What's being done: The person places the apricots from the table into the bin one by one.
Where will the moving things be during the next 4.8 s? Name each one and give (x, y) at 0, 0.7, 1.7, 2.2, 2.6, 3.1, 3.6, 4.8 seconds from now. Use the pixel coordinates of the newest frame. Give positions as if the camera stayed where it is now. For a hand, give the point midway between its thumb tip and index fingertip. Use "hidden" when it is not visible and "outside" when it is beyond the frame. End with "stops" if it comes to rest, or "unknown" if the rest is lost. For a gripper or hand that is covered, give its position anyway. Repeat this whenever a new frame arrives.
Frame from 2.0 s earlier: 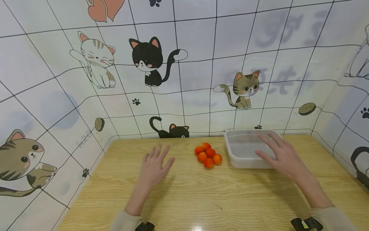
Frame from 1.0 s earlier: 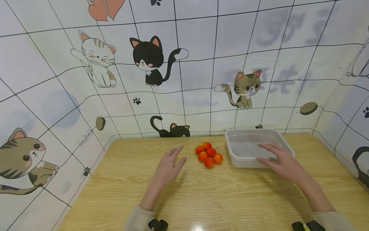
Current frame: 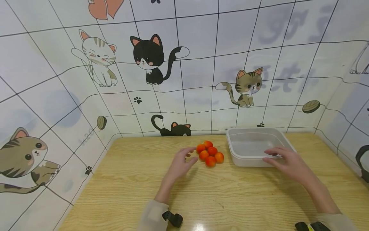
orange-red apricot: (204, 155) (204, 155) (199, 157) (198, 156) (200, 152) (205, 148) (211, 145) (232, 146)
left hand: (199, 153) (207, 155) (206, 157) (205, 155) (207, 151) (211, 146) (217, 144) (238, 145)

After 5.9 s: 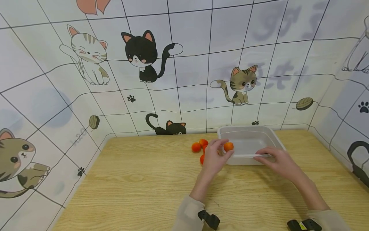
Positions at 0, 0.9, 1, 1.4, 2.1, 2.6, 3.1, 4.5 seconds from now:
orange-red apricot: (202, 160) (202, 160) (202, 160) (202, 160) (205, 159) (202, 158) (203, 155) (215, 141)
left hand: (234, 146) (221, 150) (220, 151) (214, 152) (209, 159) (207, 159) (208, 155) (221, 142)

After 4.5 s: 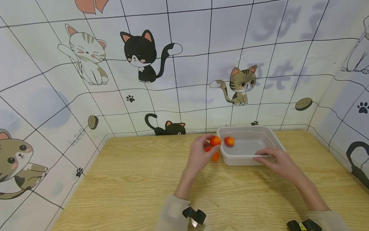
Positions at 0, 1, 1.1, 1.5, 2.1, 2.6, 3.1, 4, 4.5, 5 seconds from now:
orange-red apricot: (215, 142) (229, 145) (229, 146) (239, 142) stops
left hand: (220, 142) (235, 146) (234, 146) (233, 147) (229, 145) (224, 146) (220, 149) (219, 157) (219, 158) (217, 151)

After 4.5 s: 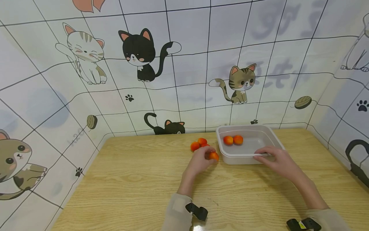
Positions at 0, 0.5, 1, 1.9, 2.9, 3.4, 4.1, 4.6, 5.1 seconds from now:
orange apricot: (213, 156) (213, 151) (214, 145) (223, 143) (229, 150) (232, 154) stops
left hand: (219, 157) (217, 150) (219, 144) (227, 141) (234, 146) (234, 146) (227, 144) (218, 142) (213, 140)

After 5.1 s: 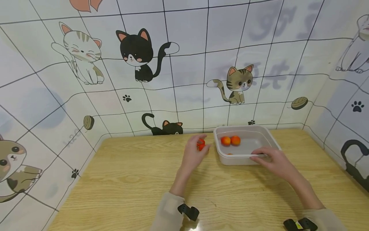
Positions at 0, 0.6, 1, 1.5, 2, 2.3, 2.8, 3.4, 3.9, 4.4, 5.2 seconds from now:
orange-red apricot: (193, 147) (193, 147) (193, 147) (193, 147) (192, 149) (192, 149) (191, 145) (196, 143) (201, 139) (211, 139) (225, 142)
left hand: (211, 140) (203, 140) (199, 142) (198, 146) (197, 148) (196, 147) (196, 144) (200, 141) (206, 138) (217, 139) (231, 142)

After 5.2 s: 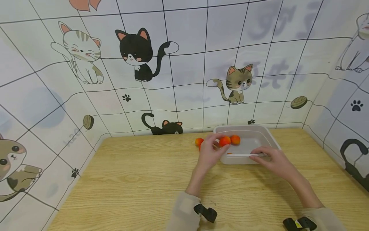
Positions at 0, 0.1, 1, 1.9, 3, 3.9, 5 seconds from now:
reddish apricot: (200, 148) (200, 148) (200, 148) (200, 148) (203, 148) (203, 150) (208, 142)
left hand: (230, 141) (231, 142) (230, 142) (215, 137) (209, 146) (208, 149) (212, 141)

